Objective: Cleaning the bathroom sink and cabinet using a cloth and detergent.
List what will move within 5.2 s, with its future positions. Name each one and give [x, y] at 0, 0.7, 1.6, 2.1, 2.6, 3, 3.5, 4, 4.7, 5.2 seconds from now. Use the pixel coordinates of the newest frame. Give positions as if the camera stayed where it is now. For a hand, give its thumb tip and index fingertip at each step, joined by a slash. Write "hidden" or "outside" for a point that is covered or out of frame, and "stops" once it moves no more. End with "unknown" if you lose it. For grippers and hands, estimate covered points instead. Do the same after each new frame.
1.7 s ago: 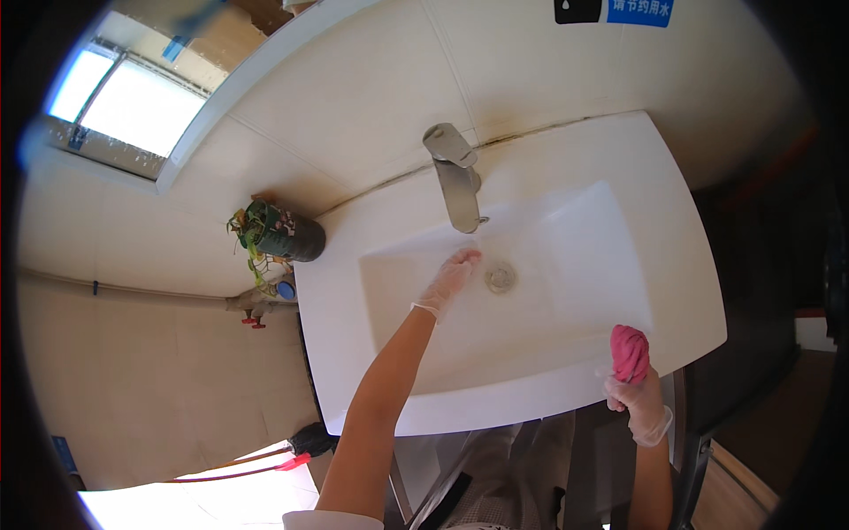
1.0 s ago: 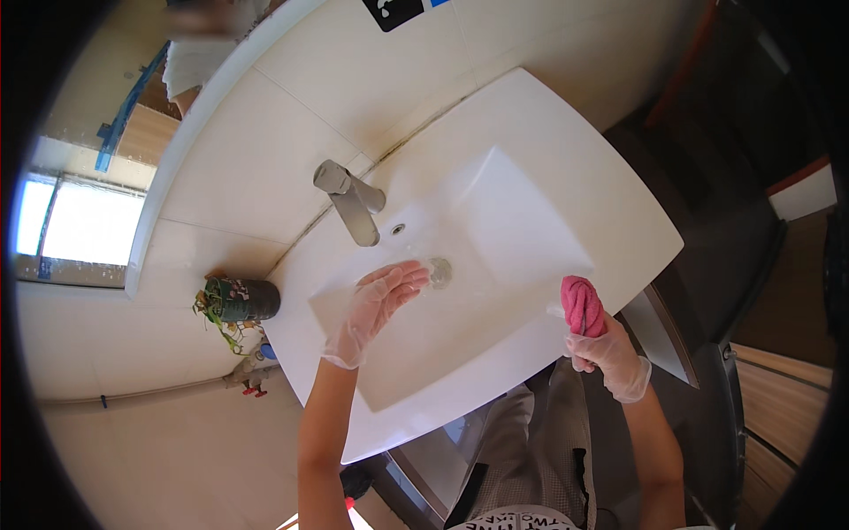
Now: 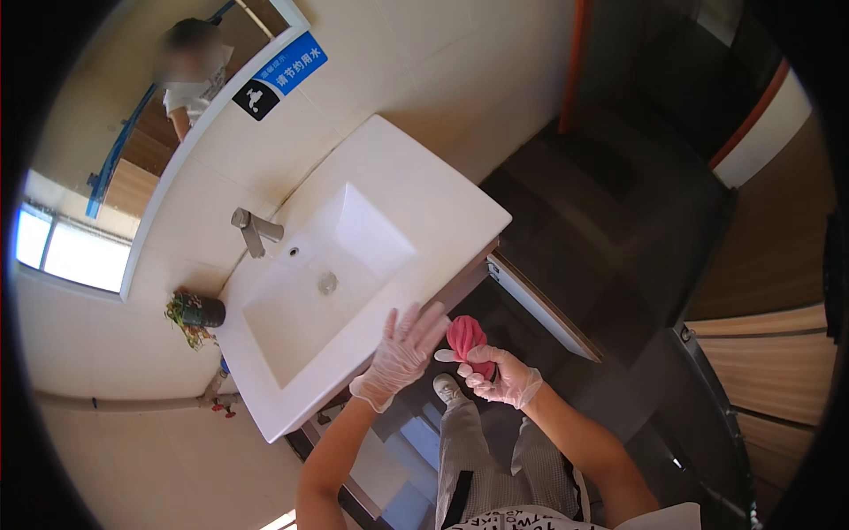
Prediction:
pink cleaning cloth: [470, 343] [475, 349] [454, 334] [433, 357] [435, 363] [387, 388] [389, 343] [452, 288] [392, 293] [402, 246]
left hand: [425, 347]/[444, 318] [468, 355]/[467, 346] [456, 338]/[454, 332] [416, 362]/[424, 346] [427, 380]/[415, 367] [360, 394]/[354, 386] [405, 336]/[383, 335] [461, 286]/[449, 273] [393, 277]/[371, 267] [407, 233]/[400, 218]
right hand: [472, 350]/[449, 359] [475, 360]/[480, 354] [456, 319]/[453, 316] [441, 348]/[437, 344] [442, 345]/[437, 331] [399, 375]/[397, 369] [459, 310]/[456, 301] [488, 309]/[485, 299] [452, 304]/[458, 282] [459, 301]/[457, 286]

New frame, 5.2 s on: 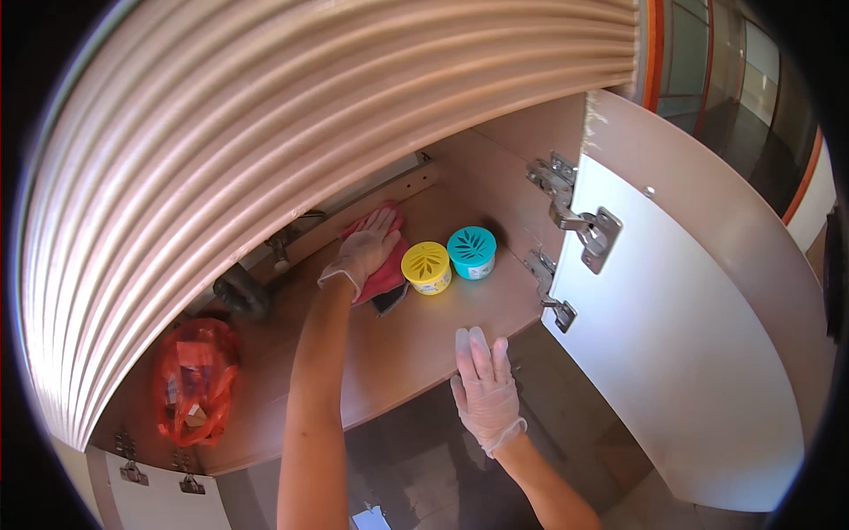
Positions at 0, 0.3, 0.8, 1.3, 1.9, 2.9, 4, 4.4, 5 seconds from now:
pink cleaning cloth: [381, 260] [364, 318] [458, 311] [493, 308] [467, 311] [382, 348] [471, 257] [504, 306] [346, 392]
teal air freshener tub: [472, 252] [472, 252] [472, 252] [472, 252] [444, 226] [426, 192] stops
left hand: [395, 237]/[391, 212] [377, 295]/[366, 261] [500, 354]/[488, 300] [540, 321]/[527, 274] [470, 283]/[466, 246] [371, 324]/[361, 295] [476, 231]/[456, 203] [519, 321]/[529, 278] [358, 413]/[353, 382]
right hand: [461, 379]/[465, 341] [470, 379]/[464, 338] [514, 389]/[522, 353] [556, 381]/[562, 357] [523, 374]/[524, 359] [476, 387]/[465, 347] [478, 396]/[465, 345] [504, 395]/[489, 390] [526, 403]/[512, 405]

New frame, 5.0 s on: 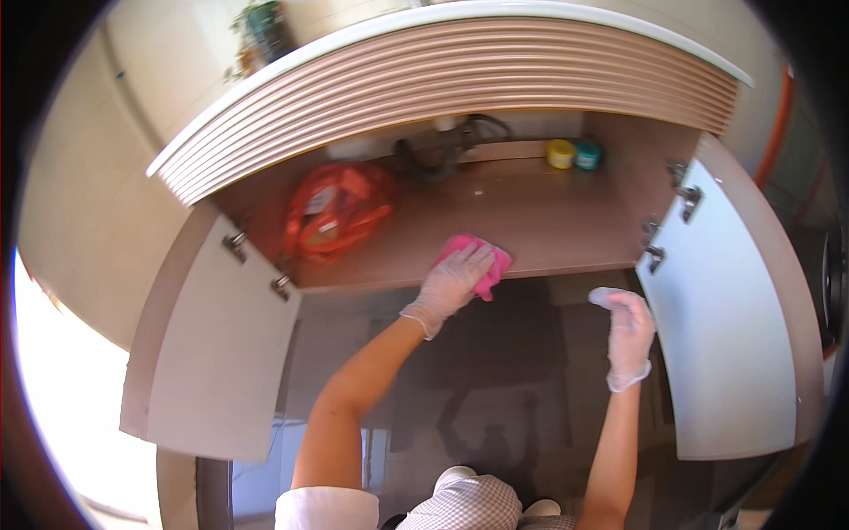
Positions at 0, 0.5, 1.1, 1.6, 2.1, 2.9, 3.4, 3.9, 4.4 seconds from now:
pink cleaning cloth: [479, 262] [319, 276] [425, 378] [376, 349] [240, 195] [165, 414] [265, 452] [258, 274] [217, 402]
left hand: [476, 286]/[491, 255] [319, 291]/[314, 268] [418, 349]/[426, 343] [302, 451]/[315, 449] [154, 449]/[155, 392] [147, 455]/[155, 401] [144, 444]/[143, 416] [136, 451]/[144, 409] [145, 451]/[152, 413]
right hand: [617, 306]/[611, 299] [549, 301]/[539, 291] [429, 358]/[415, 352] [375, 343]/[373, 319] [225, 192]/[234, 184] [162, 454]/[134, 413] [258, 484]/[244, 463] [246, 296]/[251, 278] [207, 433]/[198, 401]

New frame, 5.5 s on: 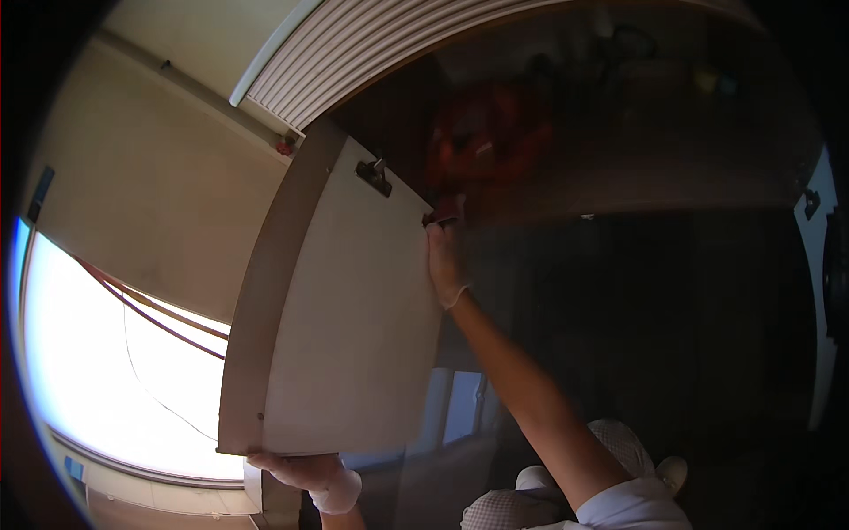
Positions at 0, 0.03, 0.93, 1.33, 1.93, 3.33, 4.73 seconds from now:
pink cleaning cloth: [448, 211] [448, 212] [455, 241] [419, 413] [412, 191] [444, 216] [392, 130]
left hand: [246, 461]/[248, 410] [247, 460]/[250, 411] [250, 457]/[247, 399] [248, 445]/[255, 389] [259, 459]/[265, 402] [264, 467]/[266, 414] [259, 464]/[262, 413]
right hand: [429, 235]/[439, 211] [432, 232]/[441, 210] [446, 252]/[439, 247] [412, 426]/[413, 402] [396, 206]/[414, 175] [445, 207]/[435, 199] [398, 141]/[386, 131]

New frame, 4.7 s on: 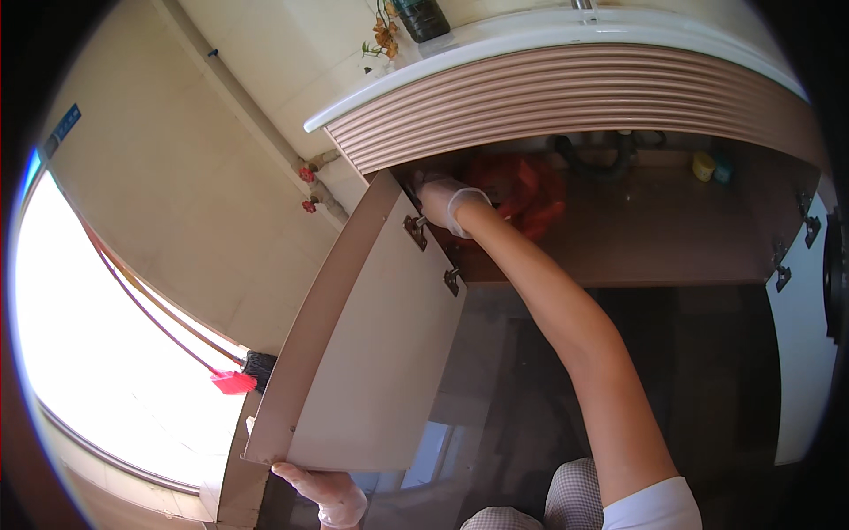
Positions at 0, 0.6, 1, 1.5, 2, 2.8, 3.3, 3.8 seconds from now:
pink cleaning cloth: [426, 185] [461, 208] [430, 203] [462, 309] [507, 351] [471, 413] [472, 321] [445, 452]
left hand: [267, 471]/[270, 423] [268, 467]/[276, 418] [277, 464]/[270, 417] [337, 474]/[304, 423] [349, 483]/[312, 413] [393, 465]/[396, 450] [354, 485]/[314, 430] [348, 473]/[342, 429]
right hand: [430, 196]/[419, 184] [461, 192]/[447, 186] [438, 207]/[422, 202] [476, 301]/[453, 274] [514, 313]/[497, 301] [484, 381]/[472, 377] [468, 306]/[466, 300] [448, 440]/[440, 424]

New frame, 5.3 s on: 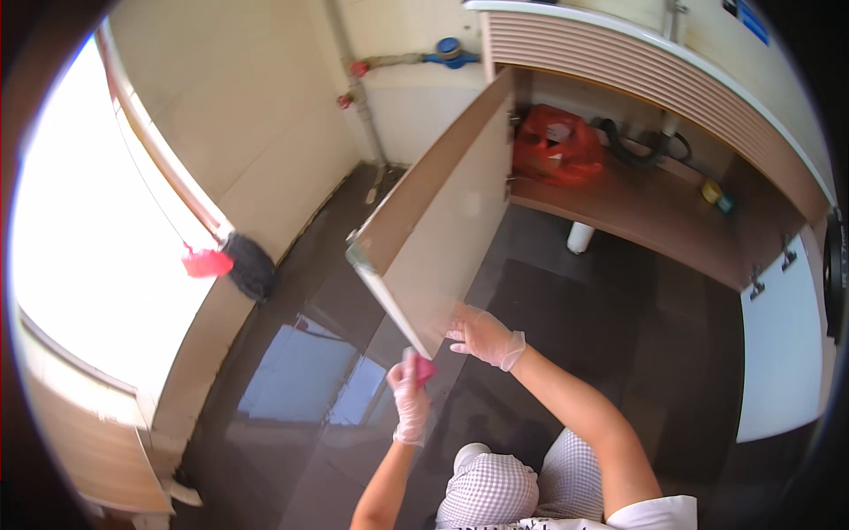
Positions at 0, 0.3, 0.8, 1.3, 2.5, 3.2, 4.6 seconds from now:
pink cleaning cloth: [422, 368] [467, 367] [531, 363] [732, 288] [767, 299] [792, 277] [784, 416]
left hand: [415, 372]/[410, 361] [353, 358]/[342, 347] [536, 360]/[541, 342] [733, 296]/[730, 284] [761, 310]/[770, 291] [783, 295]/[797, 277] [774, 429]/[787, 433]
right hand: [456, 309]/[438, 309] [596, 347]/[582, 341] [734, 445]/[729, 434] [750, 442]/[754, 429] [749, 454]/[751, 440] [750, 442]/[753, 430] [770, 449]/[767, 430]

